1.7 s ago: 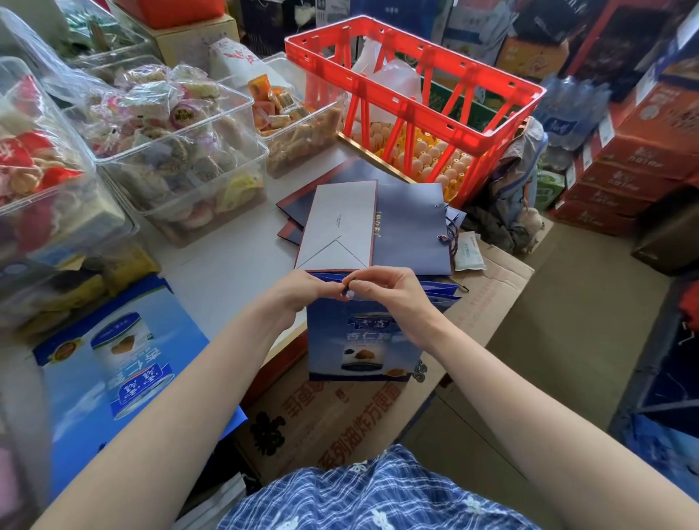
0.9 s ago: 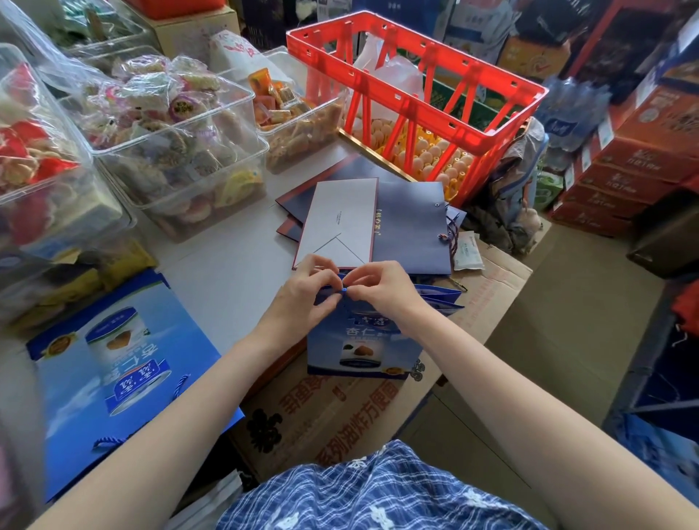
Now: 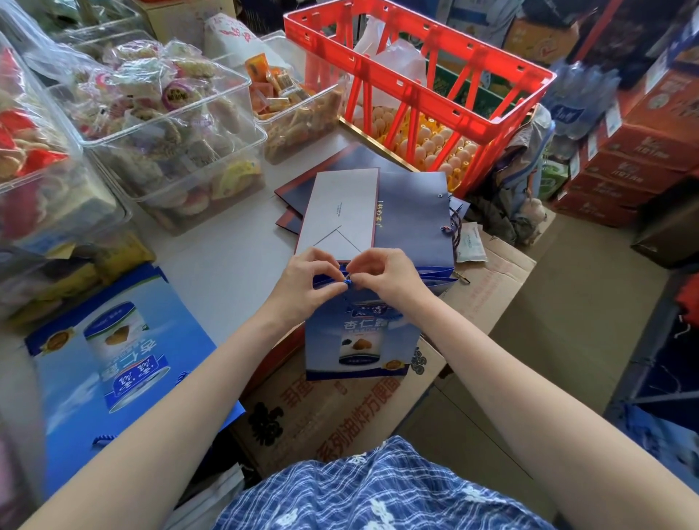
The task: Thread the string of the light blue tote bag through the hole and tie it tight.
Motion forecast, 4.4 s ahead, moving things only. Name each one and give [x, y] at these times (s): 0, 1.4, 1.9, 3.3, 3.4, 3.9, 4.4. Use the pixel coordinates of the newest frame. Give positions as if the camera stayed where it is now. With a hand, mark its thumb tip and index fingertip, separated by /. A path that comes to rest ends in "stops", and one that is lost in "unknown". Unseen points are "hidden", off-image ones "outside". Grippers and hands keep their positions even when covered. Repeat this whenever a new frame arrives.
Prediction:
light blue paper tote bag: [362, 331] [366, 331] [380, 350] [370, 364] [380, 363] [371, 360] [381, 334]
left hand: [345, 282]/[343, 280] [325, 312]/[334, 300] [361, 337]/[374, 328] [346, 386]/[353, 384] [355, 386]/[361, 384] [327, 293]/[328, 271] [331, 291]/[325, 292]
right hand: [348, 275]/[345, 267] [409, 294]/[394, 298] [425, 316]/[410, 325] [400, 326]/[398, 326] [404, 338]/[397, 332] [409, 297]/[394, 297] [399, 298]/[395, 280]

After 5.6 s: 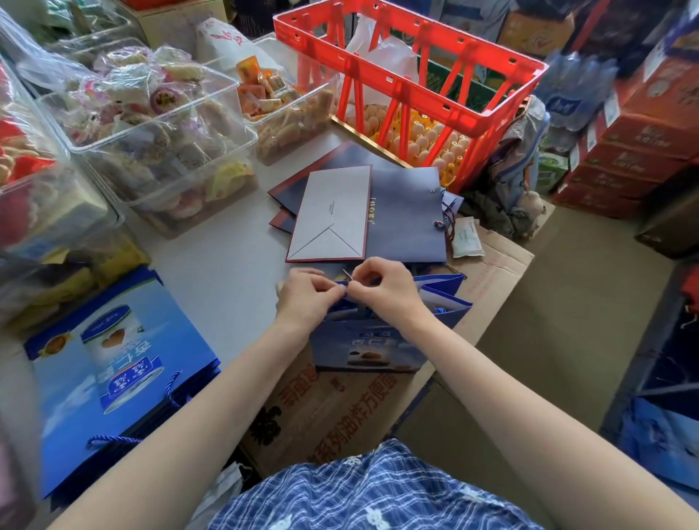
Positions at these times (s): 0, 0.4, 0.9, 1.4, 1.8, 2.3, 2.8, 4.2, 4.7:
light blue paper tote bag: [369, 331] [366, 329] [364, 332] [361, 336] [361, 341] [364, 355] [358, 351] [356, 366] [368, 340]
left hand: [343, 283]/[339, 284] [334, 289]/[330, 286] [328, 296]/[327, 289] [332, 280]/[326, 274] [336, 296]/[326, 281] [348, 301]/[338, 288] [346, 298]/[337, 291] [365, 287]/[350, 276] [367, 300]/[371, 284]
right hand: [344, 282]/[348, 279] [339, 282]/[337, 274] [338, 279]/[334, 277] [344, 279]/[340, 277] [343, 280]/[340, 276] [349, 289]/[338, 289] [340, 307]/[339, 298] [357, 342]/[365, 276] [376, 282]/[372, 277]

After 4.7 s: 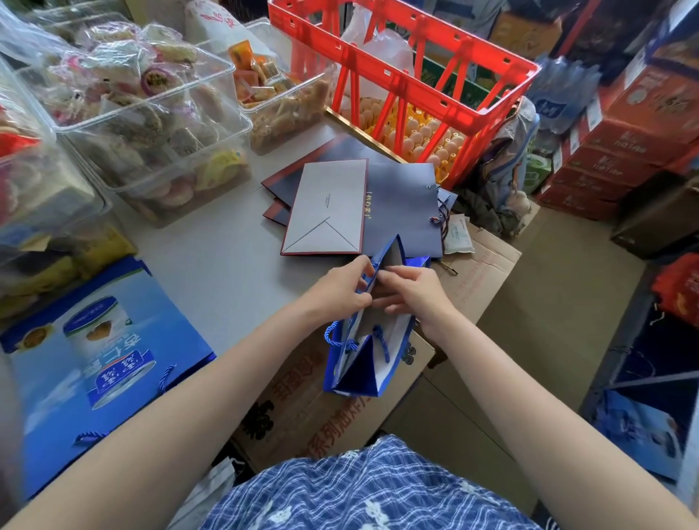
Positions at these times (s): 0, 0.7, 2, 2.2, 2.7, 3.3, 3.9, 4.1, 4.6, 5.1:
light blue paper tote bag: [369, 333] [352, 329] [336, 322] [335, 321] [336, 318] [338, 318] [366, 329] [367, 334] [365, 332] [365, 327]
left hand: [369, 294]/[372, 278] [373, 252]/[367, 269] [355, 261]/[355, 259] [348, 250]/[345, 248] [351, 253]/[343, 249] [356, 254]/[347, 245] [352, 270]/[343, 258] [350, 277]/[340, 268] [348, 263]/[338, 248] [338, 268]/[337, 274]
right hand: [378, 275]/[373, 270] [367, 285]/[362, 275] [363, 259]/[355, 254] [360, 256]/[354, 254] [363, 252]/[357, 249] [361, 246]/[355, 242] [344, 277]/[349, 260] [346, 283]/[353, 257] [350, 272]/[344, 253] [353, 278]/[353, 251]

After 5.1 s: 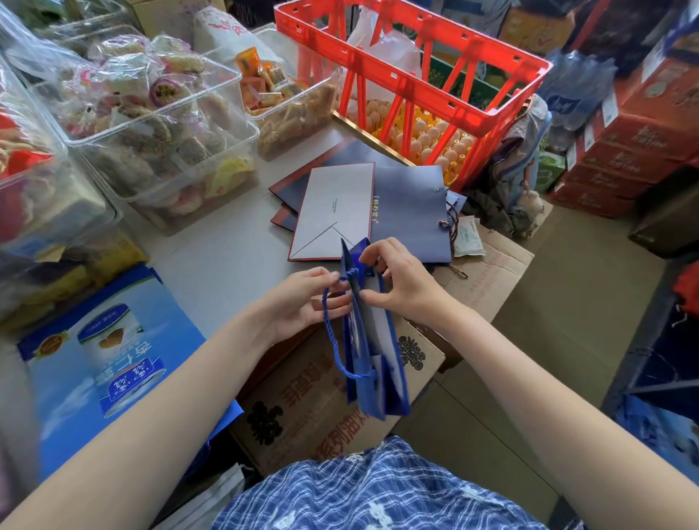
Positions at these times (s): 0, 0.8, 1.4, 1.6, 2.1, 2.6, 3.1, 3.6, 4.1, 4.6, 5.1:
light blue paper tote bag: [371, 337] [364, 334] [362, 324] [354, 319] [355, 320] [356, 313] [380, 316] [357, 347] [317, 283] [102, 429] [63, 395]
left hand: [344, 276]/[342, 283] [341, 278]/[349, 284] [335, 260]/[342, 283] [349, 304]/[364, 272] [343, 331]/[365, 269] [350, 321]/[352, 252] [320, 265]/[317, 223] [339, 277]/[336, 263] [237, 258]/[225, 240] [81, 482]/[25, 462] [105, 441]/[54, 435]
right hand: [359, 287]/[359, 259] [363, 279]/[351, 274] [364, 263]/[382, 291] [368, 287]/[352, 286] [367, 341]/[366, 286] [355, 319]/[366, 270] [383, 273]/[376, 266] [395, 226]/[382, 247] [365, 218]/[353, 185] [198, 369]/[177, 334] [149, 381]/[183, 337]

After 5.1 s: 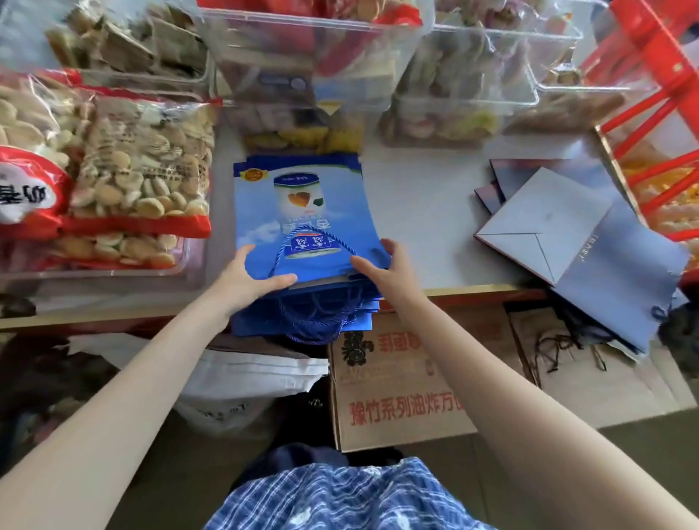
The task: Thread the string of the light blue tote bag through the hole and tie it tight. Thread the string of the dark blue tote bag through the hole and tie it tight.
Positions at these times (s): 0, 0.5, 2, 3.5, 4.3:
dark blue paper tote bag: [584, 254] [584, 254] [584, 254] [554, 246] [533, 263]
left hand: [300, 278]/[257, 243] [280, 285]/[259, 233] [361, 268]/[369, 249] [497, 306]/[510, 277] [588, 324]/[572, 304]
right hand: [348, 257]/[377, 241] [348, 276]/[374, 247] [425, 275]/[436, 252] outside [600, 291]/[604, 310]

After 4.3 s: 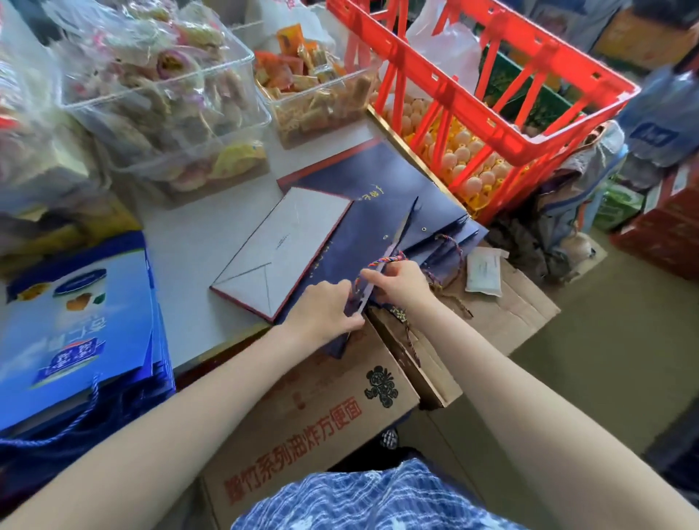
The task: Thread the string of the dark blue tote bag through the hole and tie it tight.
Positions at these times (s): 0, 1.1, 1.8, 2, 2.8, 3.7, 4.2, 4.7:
dark blue paper tote bag: [315, 268] [342, 378] [341, 361] [335, 362] [328, 365] [335, 340] [323, 339] [310, 348]
left hand: [357, 311]/[343, 297] [302, 345]/[301, 333] [299, 302]/[301, 300] [305, 294]/[304, 289] [291, 294]/[292, 291] [296, 325]/[299, 321] [272, 324]/[280, 323] [244, 322]/[252, 322]
right hand: [358, 275]/[370, 291] [446, 253]/[421, 239] [387, 264]/[382, 261] [334, 304]/[328, 315] [314, 306]/[313, 306] [306, 315]/[321, 333] [316, 307]/[327, 313] [333, 252]/[326, 262]

